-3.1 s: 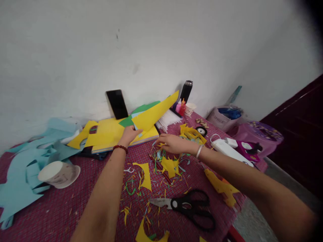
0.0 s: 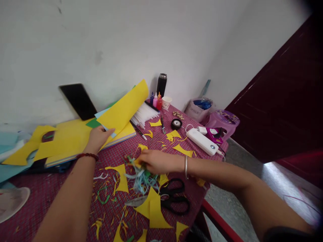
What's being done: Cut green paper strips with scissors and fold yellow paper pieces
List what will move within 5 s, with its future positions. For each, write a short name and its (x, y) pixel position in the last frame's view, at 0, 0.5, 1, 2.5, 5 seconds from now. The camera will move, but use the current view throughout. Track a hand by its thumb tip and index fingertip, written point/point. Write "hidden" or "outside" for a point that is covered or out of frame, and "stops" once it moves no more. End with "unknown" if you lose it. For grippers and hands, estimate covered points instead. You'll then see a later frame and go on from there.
sheaf of green, blue and yellow paper sheets: (122, 110) (128, 109) (123, 125) stops
pile of yellow and blue paper scraps: (144, 175) (141, 188) (141, 188) (135, 203) (133, 196)
left hand: (115, 130)/(112, 129) (115, 129)/(113, 129) (125, 167)/(125, 172) (109, 231)/(118, 220) unknown
right hand: (146, 165)/(140, 166) (155, 155)/(153, 156) (147, 167)/(143, 175) (125, 170)/(126, 175) (158, 131)/(157, 128)

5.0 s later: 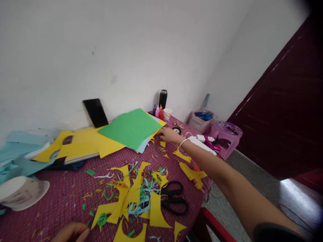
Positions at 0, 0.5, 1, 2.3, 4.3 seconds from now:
right hand: (160, 138)/(159, 136) (152, 137)/(152, 133) (151, 158)/(152, 158) (180, 156)/(174, 148) (169, 150)/(168, 147)

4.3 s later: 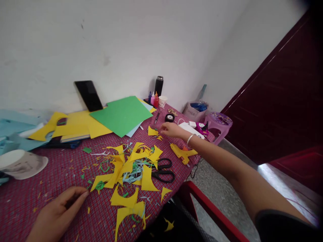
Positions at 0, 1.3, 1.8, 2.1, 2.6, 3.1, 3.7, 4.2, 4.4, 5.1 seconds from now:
black-handled scissors: (157, 170) (157, 170) (157, 170) (157, 170) (157, 170) (157, 170) (157, 170) (162, 175) (161, 165) (168, 132)
left hand: (88, 193)/(86, 194) (90, 194)/(89, 199) (90, 195)/(89, 198) (90, 195)/(89, 197) (90, 195)/(89, 198) (89, 196)/(89, 196) (88, 195)/(86, 196) (159, 180)/(170, 158) (151, 170)/(161, 155) (146, 186)/(147, 175)
right hand: (162, 133)/(161, 131) (153, 127)/(153, 125) (152, 129)/(152, 126) (158, 135)/(158, 134) (157, 134)/(155, 136) (156, 132)/(155, 133) (162, 168)/(154, 157) (165, 172)/(159, 167) (169, 170)/(167, 166) (172, 136)/(169, 130)

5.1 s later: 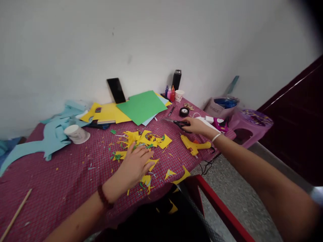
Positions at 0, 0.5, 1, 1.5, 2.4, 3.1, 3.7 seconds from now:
thin curved yellow paper scrap: (184, 175) (184, 175) (183, 173) (190, 177) hidden hidden hidden
left hand: (153, 162)/(155, 155) (144, 219)/(152, 209) (174, 228)/(180, 237) (146, 184)/(144, 187) (111, 181)/(110, 166) outside outside
right hand: (183, 127)/(181, 122) (180, 139)/(177, 138) (182, 176)/(182, 174) (184, 183)/(187, 184) (182, 171)/(184, 175) (172, 181)/(171, 182) (147, 196)/(146, 201)

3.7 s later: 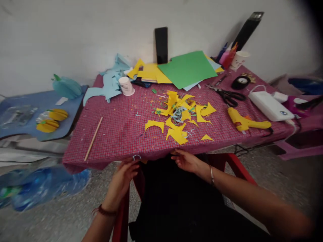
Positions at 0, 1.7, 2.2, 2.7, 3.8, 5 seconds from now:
small green paper piece: (154, 91) (154, 91) (154, 91) (154, 91) (154, 91) (171, 113)
left hand: (134, 162)/(133, 159) (112, 117)/(118, 113) (113, 111)/(114, 111) (133, 102)/(134, 106) (153, 105)/(154, 94) (170, 111)/(171, 112)
right hand: (175, 150)/(174, 153) (180, 101)/(176, 106) unknown

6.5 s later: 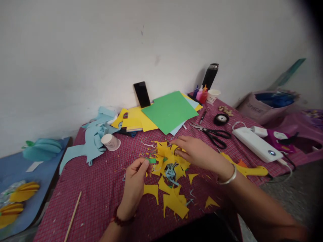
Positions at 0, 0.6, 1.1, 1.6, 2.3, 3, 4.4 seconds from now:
black-handled scissors: (211, 134) (211, 134) (211, 134) (211, 134) (211, 134) (211, 134) (217, 124)
small green paper piece: (152, 161) (155, 165) (155, 167) (158, 172) (159, 171) (153, 167) (134, 158)
left hand: (148, 161)/(149, 169) (142, 162)/(152, 169) (155, 168)/(155, 172) (157, 172)/(158, 175) (153, 177)/(156, 171) (154, 169)/(151, 168) (133, 161)/(131, 164)
right hand: (175, 151)/(168, 147) (160, 164)/(163, 166) (159, 169)/(161, 173) (162, 171)/(161, 174) (160, 169)/(166, 174) (159, 169)/(159, 170) (220, 130)/(219, 122)

